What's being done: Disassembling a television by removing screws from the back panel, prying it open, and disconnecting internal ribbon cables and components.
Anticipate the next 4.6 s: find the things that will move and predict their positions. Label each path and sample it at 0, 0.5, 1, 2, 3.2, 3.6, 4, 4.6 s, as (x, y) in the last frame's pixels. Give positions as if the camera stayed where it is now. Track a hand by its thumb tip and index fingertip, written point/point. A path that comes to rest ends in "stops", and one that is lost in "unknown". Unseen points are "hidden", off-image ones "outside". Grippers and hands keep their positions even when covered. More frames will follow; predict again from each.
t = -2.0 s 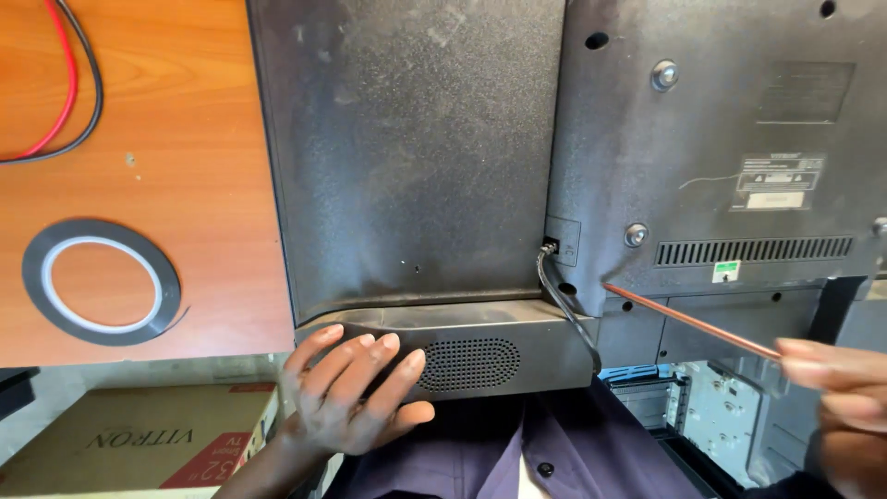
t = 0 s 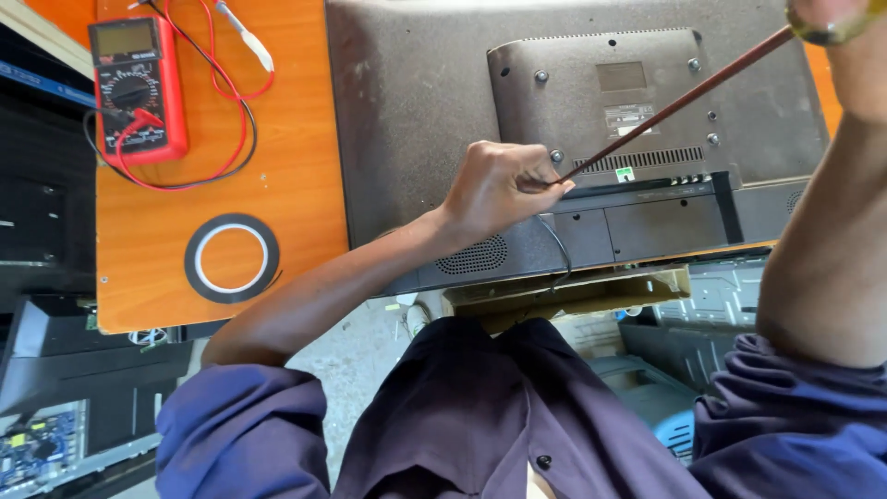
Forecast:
long screwdriver with yellow handle: (721, 78) (682, 109) (689, 93) outside outside stops
TV rear cover panel: (607, 111) (607, 111) (607, 111) (607, 111) (637, 113) (634, 119) (639, 120) (618, 124)
left hand: (561, 186)/(557, 181) (583, 197)/(535, 199) (593, 215)/(568, 195) (466, 406)/(471, 406) (590, 225)/(553, 142) (575, 199)/(548, 146) (576, 199)/(590, 157) (530, 174)/(524, 166)
right hand: outside (569, 153)/(626, 190) (603, 167)/(604, 172) outside (773, 166)/(781, 161) (746, 186)/(774, 167) (751, 184)/(778, 169) (809, 128)/(823, 114)

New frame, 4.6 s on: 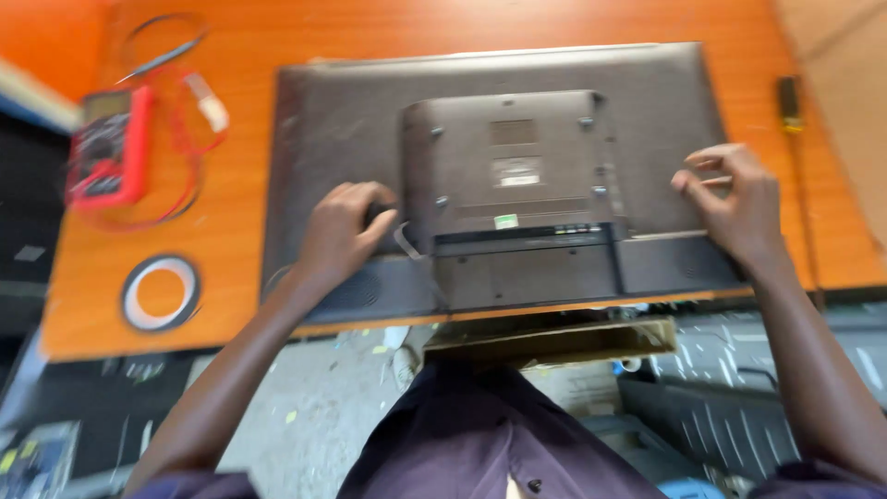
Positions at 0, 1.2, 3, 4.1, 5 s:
long screwdriver with yellow handle: (800, 180) hidden (367, 32) (436, 15) (786, 151)
left hand: (393, 214)/(389, 207) (369, 124)/(377, 118) (400, 103)/(409, 98) (405, 137)/(403, 124) (404, 441)/(405, 438)
right hand: (677, 176)/(689, 164) (715, 6)/(689, 29) outside/(363, 29) (410, 34)/(414, 68) (751, 169)/(771, 175)

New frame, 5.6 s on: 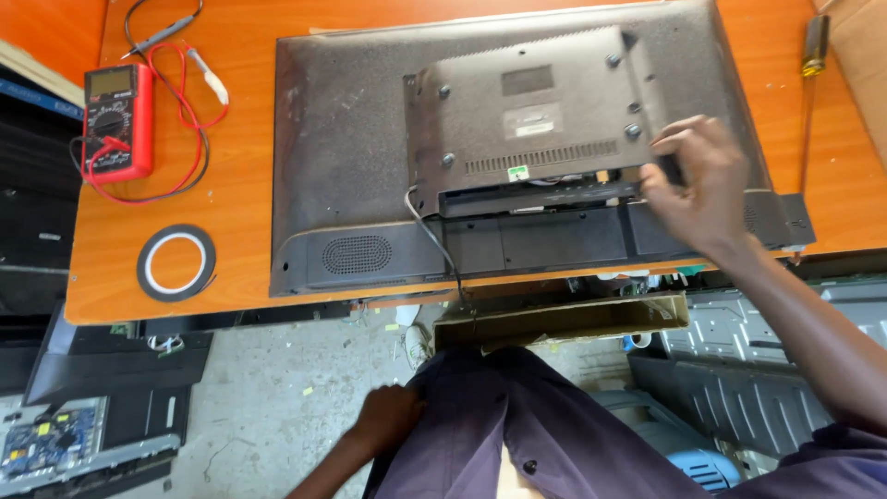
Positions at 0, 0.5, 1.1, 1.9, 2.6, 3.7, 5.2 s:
TV rear cover panel: (529, 118) (572, 95) (607, 87) (740, 29) (749, 29) (751, 34) outside
black power cord: (449, 258) (449, 258) (449, 264) (448, 270) (444, 243) (440, 246) outside
left hand: (424, 398)/(415, 405) (420, 232)/(408, 196) (436, 207)/(450, 187) (411, 222)/(429, 178) (482, 140)/(480, 137) (479, 130)/(471, 135) outside
right hand: (651, 167)/(657, 154) (673, 140)/(708, 126) (714, 163)/(732, 123) (816, 94)/(828, 100) (756, 101)/(797, 98) (759, 103)/(799, 99) outside

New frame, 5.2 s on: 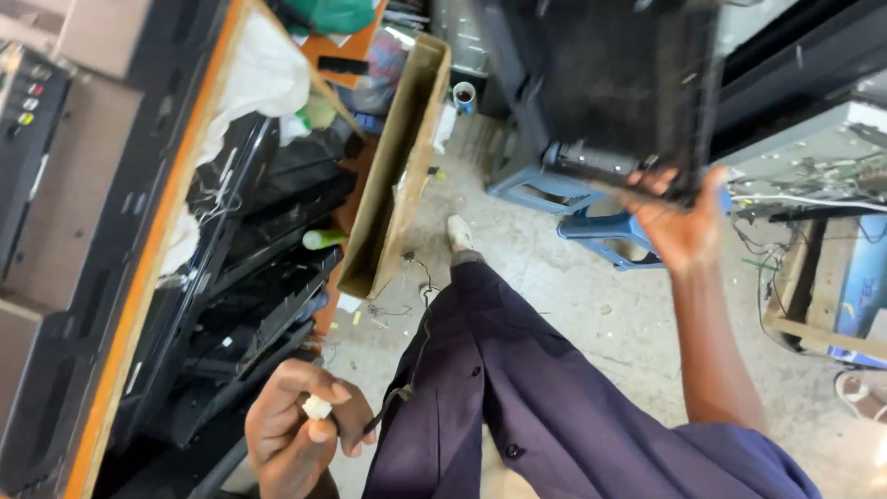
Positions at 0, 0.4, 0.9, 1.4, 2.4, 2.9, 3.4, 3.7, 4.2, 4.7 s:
TV rear cover panel: (610, 83) (603, 134) (507, 167) (441, 160) (223, 424) hidden hidden hidden hidden hidden
black power cord: (409, 381) (555, 282) (503, 329) (455, 329) (392, 432) outside outside outside (368, 389) (263, 457)
left hand: (322, 413)/(343, 395) (455, 305)/(457, 299) (451, 355)/(449, 341) (444, 373)/(454, 357) (443, 440)/(447, 426) (369, 498)/(374, 482) outside/(343, 498) outside (419, 384)/(418, 372) (326, 418)/(337, 414)
right hand: (724, 164)/(666, 178) (666, 179)/(645, 192) (579, 160)/(568, 176) (519, 139)/(516, 159) (196, 387)/(186, 402) unknown

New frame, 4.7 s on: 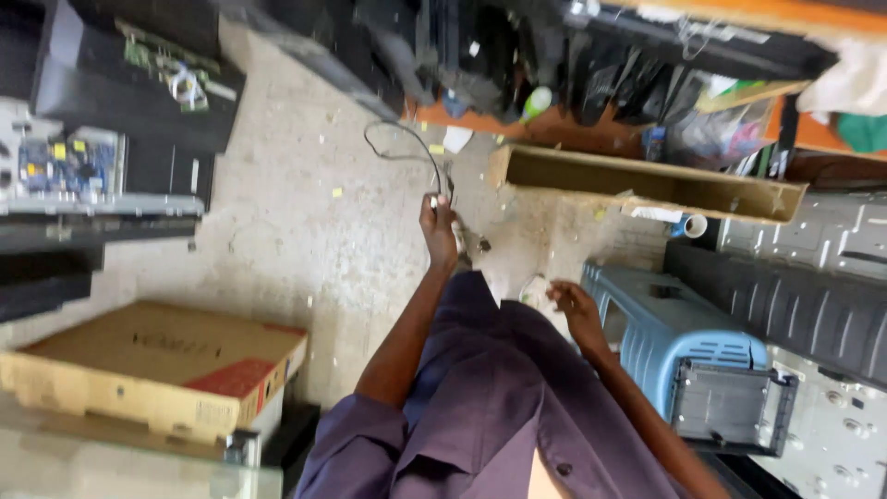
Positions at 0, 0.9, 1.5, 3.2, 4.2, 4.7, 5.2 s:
black power cord: (409, 139) (467, 164) stops
left hand: (441, 194)/(446, 206) outside outside outside outside outside outside
right hand: (555, 291)/(551, 282) outside outside unknown

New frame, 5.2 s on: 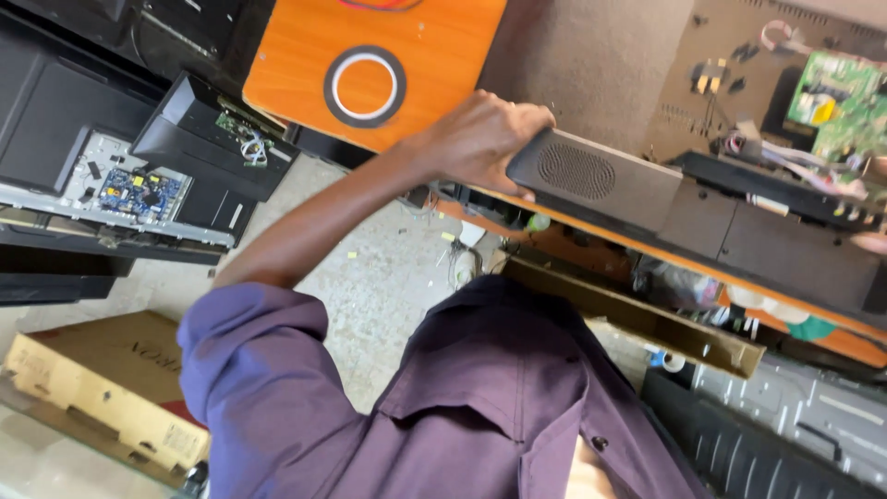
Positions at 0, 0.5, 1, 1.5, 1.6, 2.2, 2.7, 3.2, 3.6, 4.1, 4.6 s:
flat-screen television: (707, 132) (664, 46) (661, 74) (651, 135) (642, 140) (615, 163) (610, 157) (617, 157) (616, 156) (617, 159) (593, 157)
red multimeter probe: outside outside outside (603, 232) (583, 241) (519, 243) (524, 226) (541, 227) (513, 230) (520, 247) (538, 215)
left hand: (539, 206)/(537, 137) (532, 198)/(528, 135) (528, 199)/(537, 128) (532, 204)/(546, 131) (533, 203)/(542, 135) (541, 207)/(520, 145) (545, 196)/(519, 145) (539, 198)/(522, 142) (541, 202)/(524, 141) (534, 203)/(521, 142) (502, 193)/(514, 122)

